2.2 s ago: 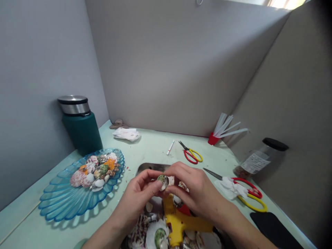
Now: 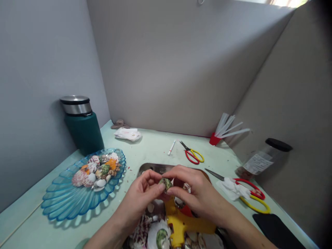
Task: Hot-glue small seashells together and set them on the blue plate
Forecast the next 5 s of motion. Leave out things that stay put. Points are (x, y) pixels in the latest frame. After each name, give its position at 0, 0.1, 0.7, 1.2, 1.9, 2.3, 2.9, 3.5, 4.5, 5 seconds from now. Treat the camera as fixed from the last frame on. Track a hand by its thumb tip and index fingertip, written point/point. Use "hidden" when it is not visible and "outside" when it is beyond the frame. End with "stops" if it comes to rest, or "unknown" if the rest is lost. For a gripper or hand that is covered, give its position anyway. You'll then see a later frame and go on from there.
right hand: (170, 190)/(161, 181) (170, 190)/(161, 181) (170, 190)/(160, 180) (170, 188)/(161, 178) (166, 192)/(157, 174) (168, 190)/(158, 175) (170, 188)/(163, 176) (169, 187)/(161, 175) stops

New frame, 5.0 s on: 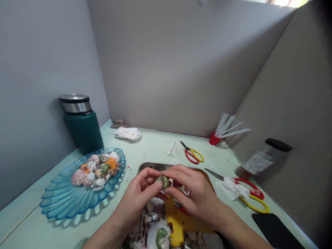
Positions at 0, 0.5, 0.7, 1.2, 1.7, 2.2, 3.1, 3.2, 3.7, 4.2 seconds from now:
left hand: (163, 181)/(163, 179) (163, 181)/(163, 180) (163, 178)/(166, 176) (166, 184)/(163, 173) (165, 181)/(164, 172) (166, 183)/(164, 172) (165, 184)/(164, 171) (165, 184)/(164, 172) (166, 185)/(166, 175) (166, 185)/(165, 175)
right hand: (170, 187)/(159, 176) (170, 189)/(159, 176) (170, 186)/(161, 175) (171, 183)/(163, 173) (170, 183)/(164, 173) (171, 184)/(166, 175) (171, 185)/(166, 175) (171, 185)/(166, 175) (171, 187)/(164, 178) (171, 186)/(164, 178)

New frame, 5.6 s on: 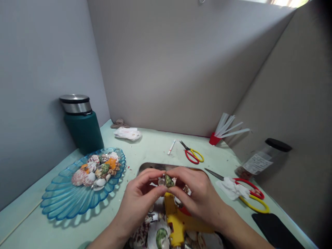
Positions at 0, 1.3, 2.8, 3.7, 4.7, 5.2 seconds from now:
green spiral seashell piece: (168, 181) (166, 179) (66, 170) hidden (99, 165) (99, 165)
yellow hot glue gun: (180, 221) (180, 221) (180, 221) (180, 221) (183, 210) (198, 185)
left hand: (166, 186)/(166, 175) (165, 182)/(163, 171) (75, 168)/(76, 165) (94, 163)/(103, 161) (147, 187)/(149, 189) (146, 186)/(151, 184)
right hand: (172, 187)/(165, 179) (171, 185)/(165, 175) (189, 188)/(180, 180) (190, 185)/(181, 180) (199, 222)/(188, 201) (194, 201)/(191, 185)

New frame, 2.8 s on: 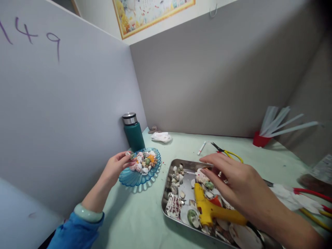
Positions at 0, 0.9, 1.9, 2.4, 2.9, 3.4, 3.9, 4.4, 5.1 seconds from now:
green spiral seashell piece: (130, 156) hidden (143, 157) stops
yellow hot glue gun: (210, 207) (210, 207) (209, 196) (224, 177) (230, 179) (235, 177) (233, 177) (232, 177) (230, 172)
tiny pale seashell piece: hidden hidden hidden hidden hidden hidden hidden (196, 176) (204, 183)
left hand: (134, 154)/(133, 154) (142, 155)/(147, 155) (178, 175)/(180, 178) (177, 176)/(182, 175) (189, 181)/(195, 177) (187, 183)/(195, 177) (195, 181)/(198, 185) (192, 177)/(196, 181) (204, 186)/(205, 186)
right hand: (206, 170)/(200, 164) (208, 168)/(201, 166) (224, 205)/(213, 188) (219, 188)/(217, 177) (224, 188)/(222, 178) (227, 188)/(226, 180) (226, 188)/(224, 178) (226, 190)/(226, 182) (222, 185)/(223, 182)

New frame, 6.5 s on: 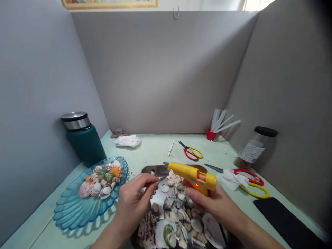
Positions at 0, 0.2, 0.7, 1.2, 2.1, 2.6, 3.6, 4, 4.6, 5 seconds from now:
yellow hot glue gun: (193, 176) (191, 185) (188, 189) (188, 190) (190, 186) (191, 186) (191, 188) (191, 189) (192, 179) (193, 174)
right hand: (185, 189)/(182, 184) (184, 198)/(180, 189) (182, 201)/(179, 191) (185, 201)/(182, 194) (188, 202)/(186, 201) (187, 200)/(182, 196) unknown

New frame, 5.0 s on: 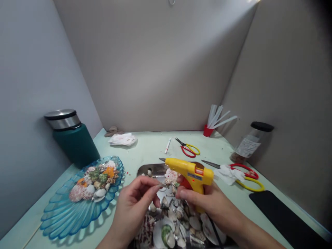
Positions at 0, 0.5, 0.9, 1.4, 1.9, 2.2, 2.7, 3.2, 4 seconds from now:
yellow hot glue gun: (192, 172) (187, 170) (187, 169) (190, 179) (188, 206) (185, 208) (197, 186) (193, 187) (193, 187)
tiny pale seashell piece: (163, 185) (165, 189) (168, 189) (160, 184) (156, 179) (155, 179) (153, 177) (154, 178) (155, 178)
left hand: (158, 185)/(158, 187) (160, 194)/(162, 194) (164, 193)/(165, 194) (159, 186)/(159, 187) (155, 181)/(154, 182) (154, 181)/(154, 183) (152, 177)/(151, 180) (154, 177)/(152, 181) (155, 180)/(154, 183)
right hand: (179, 191)/(178, 183) (174, 187)/(173, 180) (174, 186)/(173, 179) (183, 190)/(182, 184) (185, 209)/(181, 195) (183, 212)/(179, 195) (190, 197)/(189, 196) (187, 200)/(185, 195) (187, 199)/(185, 195)

